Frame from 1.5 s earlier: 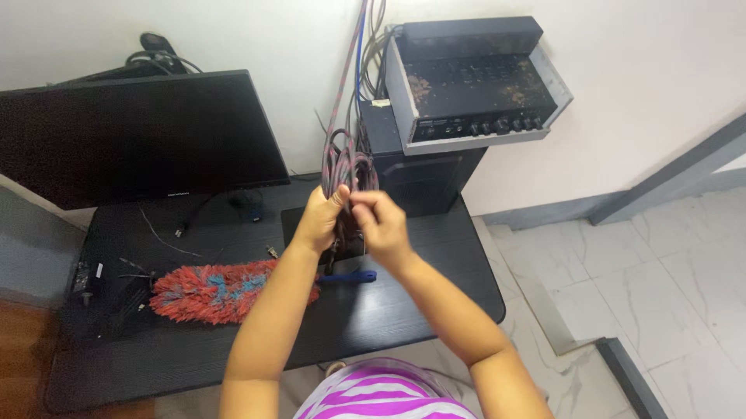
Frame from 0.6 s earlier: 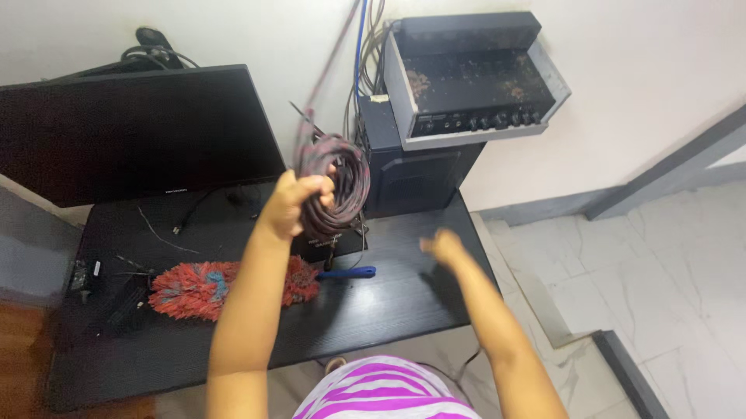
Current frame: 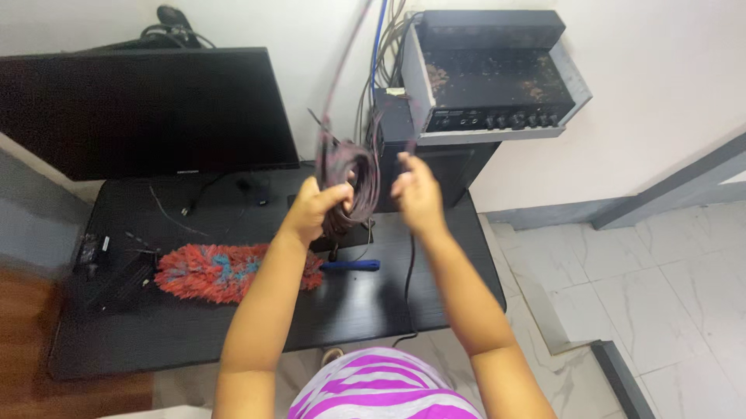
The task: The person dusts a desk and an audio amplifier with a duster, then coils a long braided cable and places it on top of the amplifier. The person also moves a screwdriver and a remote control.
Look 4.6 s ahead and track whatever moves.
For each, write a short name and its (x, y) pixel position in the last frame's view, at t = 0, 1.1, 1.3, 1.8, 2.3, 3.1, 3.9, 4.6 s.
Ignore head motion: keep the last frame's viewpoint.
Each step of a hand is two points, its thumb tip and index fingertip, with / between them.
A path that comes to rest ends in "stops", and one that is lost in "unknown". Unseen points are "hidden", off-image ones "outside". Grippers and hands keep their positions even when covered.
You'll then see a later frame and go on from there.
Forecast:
red and black braided cable: (350, 186) (341, 174) (337, 184) (346, 188) (365, 201) (357, 191) (364, 187) (358, 191)
left hand: (346, 188)/(350, 177) (366, 214)/(358, 191) (373, 221)/(364, 200) (337, 201)/(342, 190) (359, 219)/(366, 196) (323, 199)/(349, 189) (372, 215)/(376, 210) (385, 226)/(376, 205)
right hand: (405, 176)/(402, 159) (368, 186)/(363, 159) (364, 201)/(356, 180) (365, 270)/(358, 258) (368, 275)/(360, 265) (420, 233)/(433, 233) (391, 153)/(397, 133) (377, 178)/(375, 165)

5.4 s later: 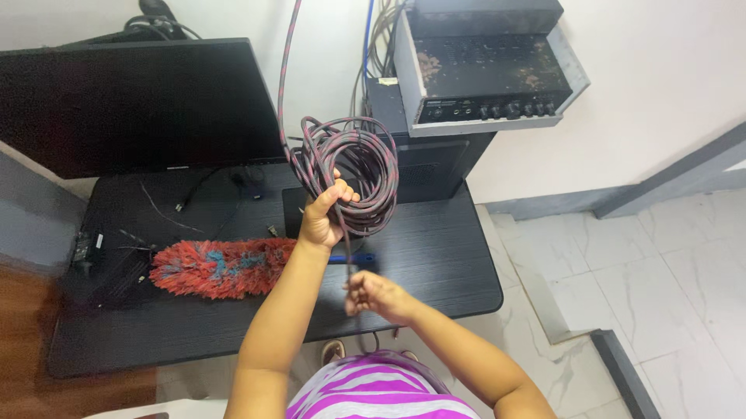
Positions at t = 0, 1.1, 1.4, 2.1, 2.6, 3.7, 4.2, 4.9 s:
red and black braided cable: (347, 175) (337, 183) (349, 189) (348, 179) (356, 173) (358, 190) (361, 183) (344, 169)
left hand: (336, 190)/(336, 173) (318, 198)/(326, 187) (355, 213)/(352, 204) (357, 216)/(353, 197) (332, 192)/(334, 176) (371, 217)/(371, 196) (365, 206)/(366, 191) (316, 175)/(327, 164)
right hand: (368, 284)/(349, 287) (431, 235)/(434, 251) (409, 165)/(398, 164) (350, 219)/(347, 195) (339, 312)/(335, 297) (372, 180)/(368, 158) (366, 208)/(378, 180) (407, 284)/(411, 283)

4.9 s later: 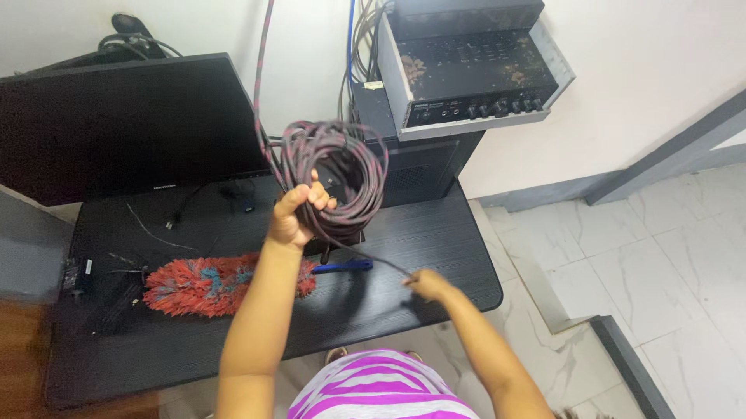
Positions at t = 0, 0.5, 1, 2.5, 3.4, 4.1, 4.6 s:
red and black braided cable: (332, 178) (352, 196) (350, 192) (353, 252) (335, 278) (341, 276) (390, 218)
left hand: (303, 190)/(314, 177) (358, 226)/(357, 199) (372, 221)/(366, 199) (321, 290)/(337, 267) (314, 292)/(303, 269) (315, 278)/(292, 252) (365, 216)/(357, 174)
right hand: (404, 287)/(408, 286) (411, 176)/(407, 172) (365, 180)/(368, 166) (382, 225)/(380, 196) (364, 275)/(341, 233) (359, 279)/(346, 238) (413, 224)/(410, 185)

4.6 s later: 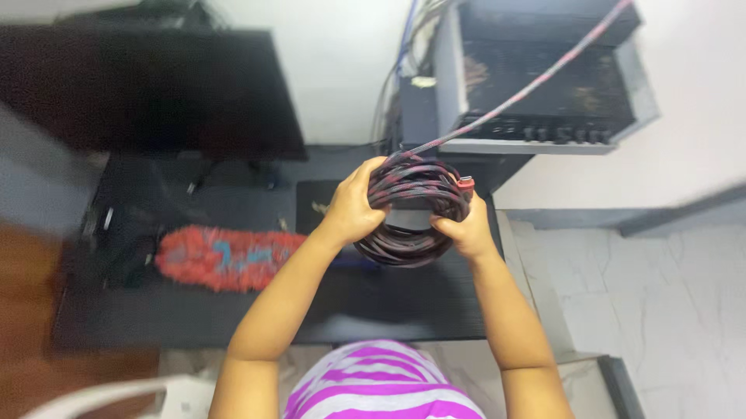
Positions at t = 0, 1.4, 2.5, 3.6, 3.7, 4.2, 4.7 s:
red and black braided cable: (411, 211) (557, 51) (516, 108) (494, 97) (490, 100) (465, 124) (451, 125)
left hand: (386, 205)/(386, 159) (544, 55)/outside (489, 75)/(488, 38) (453, 83)/(432, 54) (455, 83)/(432, 53) (445, 105)/(424, 70) (442, 114)/(382, 72)
right hand: (433, 221)/(438, 180) (555, 66)/(573, 20) (547, 87)/(530, 85) (550, 80)/(552, 19) (531, 85)/(533, 24) (497, 118)/(491, 60) (468, 118)/(484, 49)

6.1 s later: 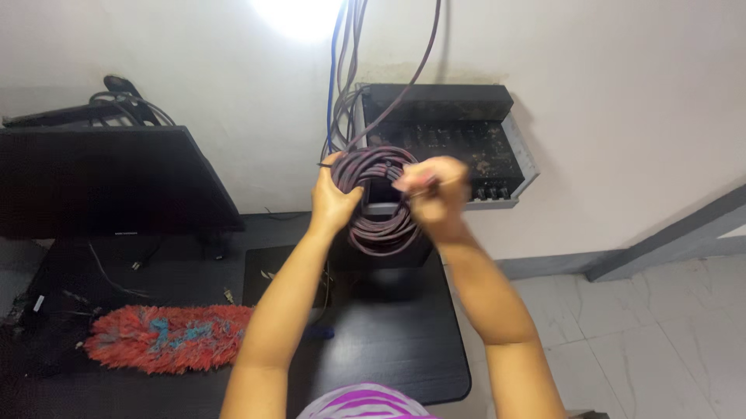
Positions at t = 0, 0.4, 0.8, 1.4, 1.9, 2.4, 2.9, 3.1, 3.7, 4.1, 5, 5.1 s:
red and black braided cable: (378, 199) (394, 241) (405, 234) (425, 157) (443, 150) (464, 145) (466, 143) (474, 141) (486, 135) stops
left hand: (360, 188)/(338, 153) (377, 231)/(375, 192) (389, 211)/(377, 176) (418, 128)/(406, 110) (422, 135)/(397, 134) (437, 173)/(425, 114) (439, 178)/(432, 119) (449, 175)/(437, 117) (295, 279)/(285, 262) (258, 314)/(253, 299) (309, 327)/(302, 311) (302, 332)/(295, 316)
right hand: (413, 171)/(422, 166) (429, 156)/(430, 142) (460, 147)/(459, 117) (454, 137)/(473, 102) (449, 122)/(458, 91) (469, 115)/(475, 95) (480, 114)/(487, 99) (493, 111)/(499, 99) (380, 235)/(375, 228) (330, 273)/(329, 266) (371, 313)/(370, 302) (363, 318)/(362, 307)

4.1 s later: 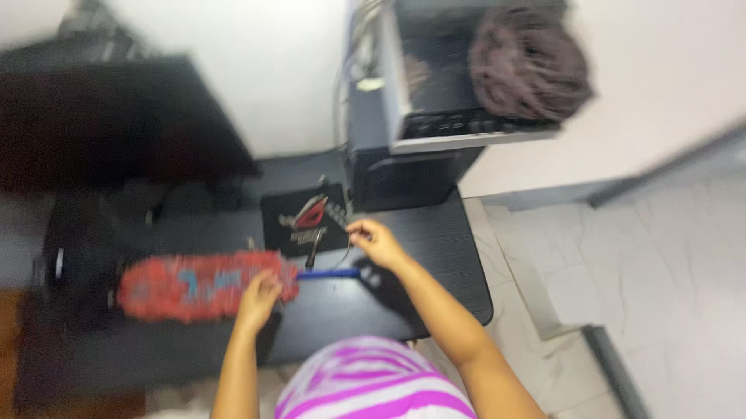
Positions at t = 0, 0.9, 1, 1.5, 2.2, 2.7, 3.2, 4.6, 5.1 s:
red fluffy duster with blue handle: (207, 286) (207, 286) (207, 286) (195, 304) (203, 294) (219, 321) (210, 316) (212, 329) (212, 329)
black remote-like USB hub: (336, 213) (336, 213) (336, 213) (336, 213) (336, 213) (336, 213) (327, 211) (350, 250) (370, 226)
left hand: (281, 284)/(272, 269) (333, 292)/(324, 277) (327, 297)/(318, 282) (263, 325)/(257, 312) (216, 308)/(196, 290) (254, 318)/(263, 305) (262, 292)/(261, 270) (262, 237)/(264, 222) (277, 259)/(279, 261)
right hand: (353, 239)/(350, 231) (400, 276)/(397, 265) (392, 282)/(389, 271) (319, 294)/(319, 283) (307, 305)/(302, 296) (313, 292)/(315, 285) (327, 227)/(330, 205) (348, 265)/(351, 241) (361, 242)/(373, 219)

